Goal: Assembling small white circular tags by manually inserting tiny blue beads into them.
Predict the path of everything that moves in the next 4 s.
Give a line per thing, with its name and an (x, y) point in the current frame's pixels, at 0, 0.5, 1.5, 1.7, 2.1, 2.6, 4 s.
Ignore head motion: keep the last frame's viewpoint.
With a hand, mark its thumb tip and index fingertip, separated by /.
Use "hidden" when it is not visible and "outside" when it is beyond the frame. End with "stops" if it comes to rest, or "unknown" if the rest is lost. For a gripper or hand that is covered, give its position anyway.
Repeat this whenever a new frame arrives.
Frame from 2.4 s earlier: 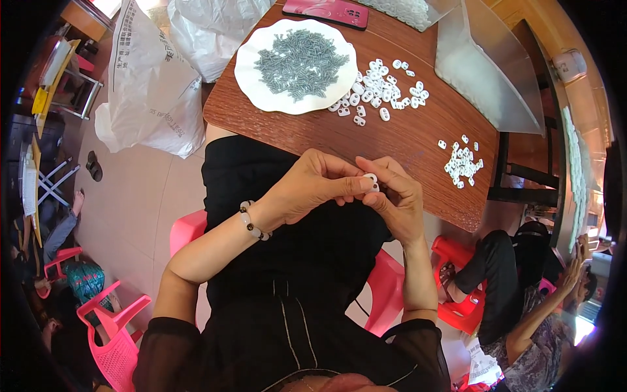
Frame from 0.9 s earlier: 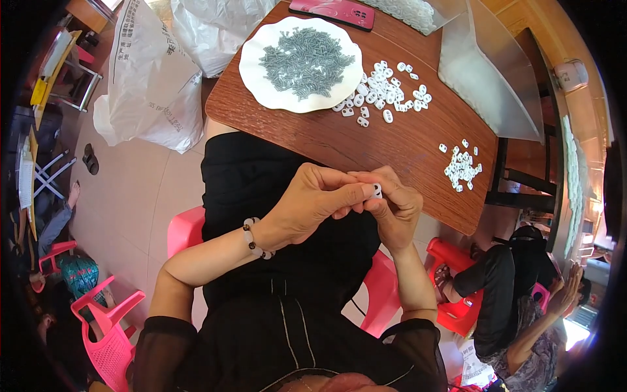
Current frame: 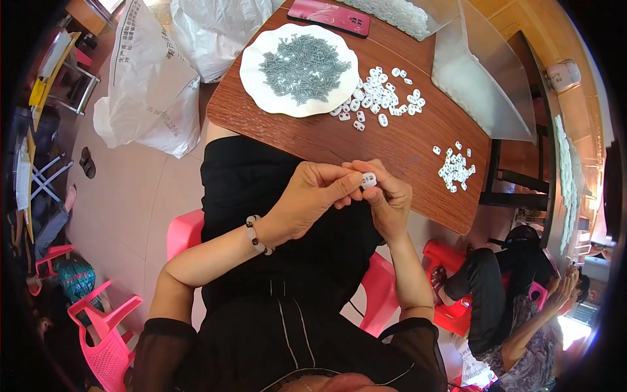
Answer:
white oval tag assembly: (368, 180) (363, 178) (361, 178) (361, 178) (360, 178) (393, 157) hidden
left hand: (357, 177)/(364, 185) (353, 174)/(361, 182) (350, 175)/(358, 184) stops
right hand: (367, 193)/(354, 165) (363, 191)/(353, 159) (358, 186)/(352, 162) (358, 186)/(352, 162) (357, 183)/(350, 166) (393, 160)/(390, 144) (403, 119)/(403, 112)

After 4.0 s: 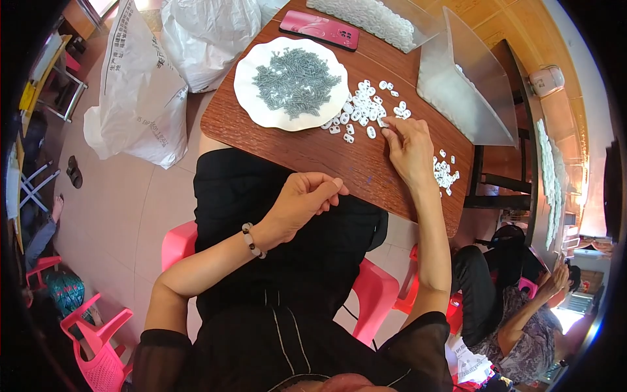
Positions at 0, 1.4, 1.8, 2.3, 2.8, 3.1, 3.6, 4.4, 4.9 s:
small white plastic insert: (382, 122) (345, 178) (343, 182) (346, 186) (352, 187) (349, 189) (347, 191) (347, 186) (362, 176)
left hand: (340, 181)/(345, 195) (339, 179)/(340, 184) (338, 180)/(334, 187) (341, 182)/(336, 186) (319, 136)/(325, 119) (294, 93)/(294, 82) (300, 84)/(296, 86) (299, 74)/(292, 78) (322, 118)/(318, 128)
right hand: (390, 130)/(390, 123) (350, 174)/(344, 175) (345, 185)/(347, 177) (343, 190)/(347, 183) (350, 191)/(355, 190) (346, 191)/(351, 192) (345, 194)/(350, 192) (344, 190)/(349, 189) (361, 178)/(357, 179)

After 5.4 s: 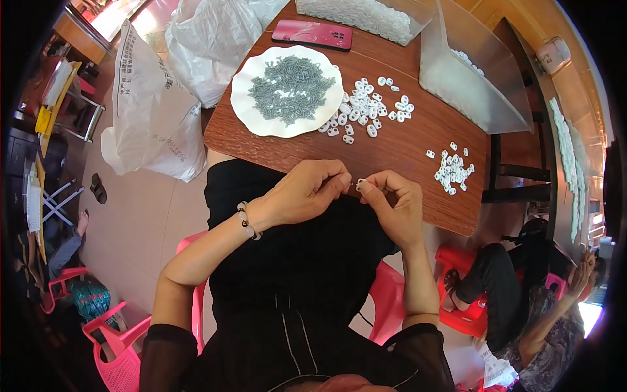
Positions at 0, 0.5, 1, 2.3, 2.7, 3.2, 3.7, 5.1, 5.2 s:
left hand: (347, 180)/(343, 189) (347, 184)/(344, 191) (346, 186)/(343, 190) (348, 178)/(349, 181) (350, 181)/(350, 183) (351, 181)/(350, 185) (347, 176)/(350, 181) (340, 171)/(347, 175) (340, 169)/(346, 172)

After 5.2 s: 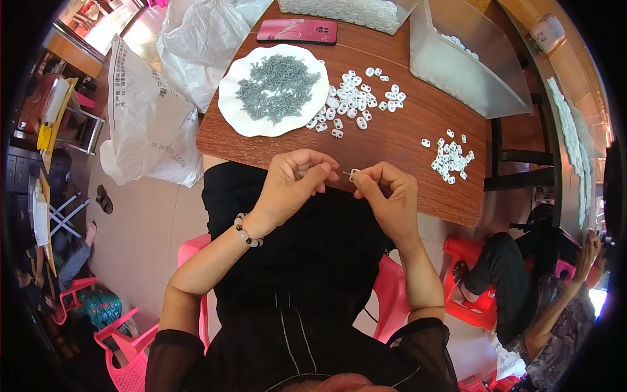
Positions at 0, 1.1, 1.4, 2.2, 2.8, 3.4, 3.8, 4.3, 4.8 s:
small white plastic insert: (355, 174) (379, 168) (372, 171) (355, 180) (354, 180) (350, 182) stops
white oval tag shell: (362, 122) (355, 132) (342, 157) (336, 172) (339, 176) (341, 179) (343, 185) (343, 183) (341, 179)
tiny blue-grey spring: (347, 173) (371, 164) (364, 169) (347, 179) (347, 179) hidden hidden hidden hidden
left hand: (329, 165)/(337, 167) (351, 125)/(354, 134) (333, 149)/(342, 150) (329, 173)/(338, 164) unknown
right hand: (358, 175)/(358, 183) (381, 169)/(379, 174) (375, 173)/(373, 176) (357, 181)/(358, 184) (356, 180)/(357, 184) (350, 184)/(354, 187) (349, 191)/(353, 194) (348, 191)/(349, 192) (357, 184)/(352, 187)

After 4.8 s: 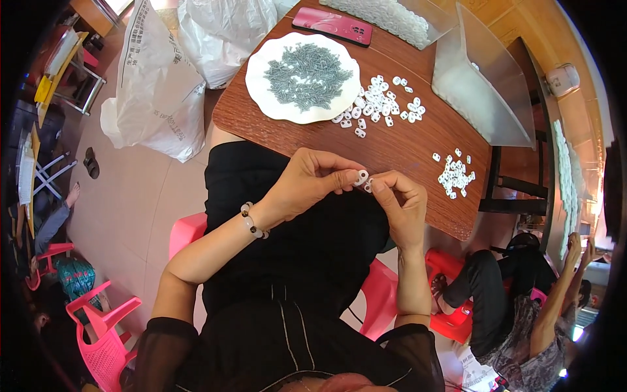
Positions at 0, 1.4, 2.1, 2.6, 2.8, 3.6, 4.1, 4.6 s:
small white plastic insert: (369, 184) (379, 168) (376, 171) (374, 173) (374, 172) (376, 171) (364, 168) (375, 163)
white oval tag shell: (361, 177) (384, 164) (377, 164) (375, 169) (375, 168) (372, 171) (361, 167) (365, 167)
left hand: (358, 176)/(363, 172) (375, 152)/(379, 156) (371, 153)/(373, 165) (374, 159)/(371, 174) (373, 157)/(371, 174) (373, 162)/(369, 180) (363, 158)/(361, 172) (365, 158)/(363, 171)
right hand: (374, 184)/(369, 186) (387, 170)/(389, 163) (385, 168)/(384, 162) (385, 167)/(381, 164) (387, 167)/(381, 163) (385, 162)/(376, 166) (375, 162)/(370, 162) (469, 175)/(471, 171)

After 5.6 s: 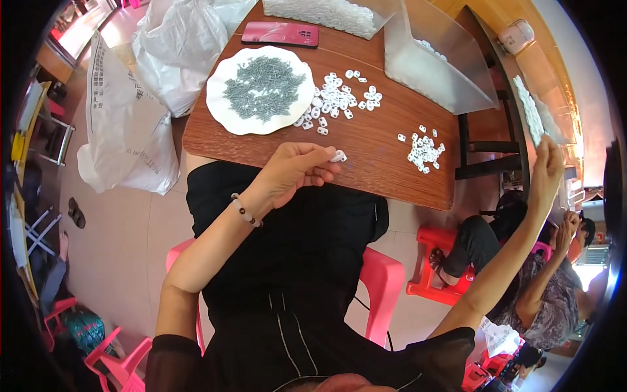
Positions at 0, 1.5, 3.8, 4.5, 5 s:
right hand: (543, 140)/(537, 138) (350, 155)/(352, 150) (350, 155)/(354, 148) (345, 156)/(345, 150) (351, 156)/(353, 152)

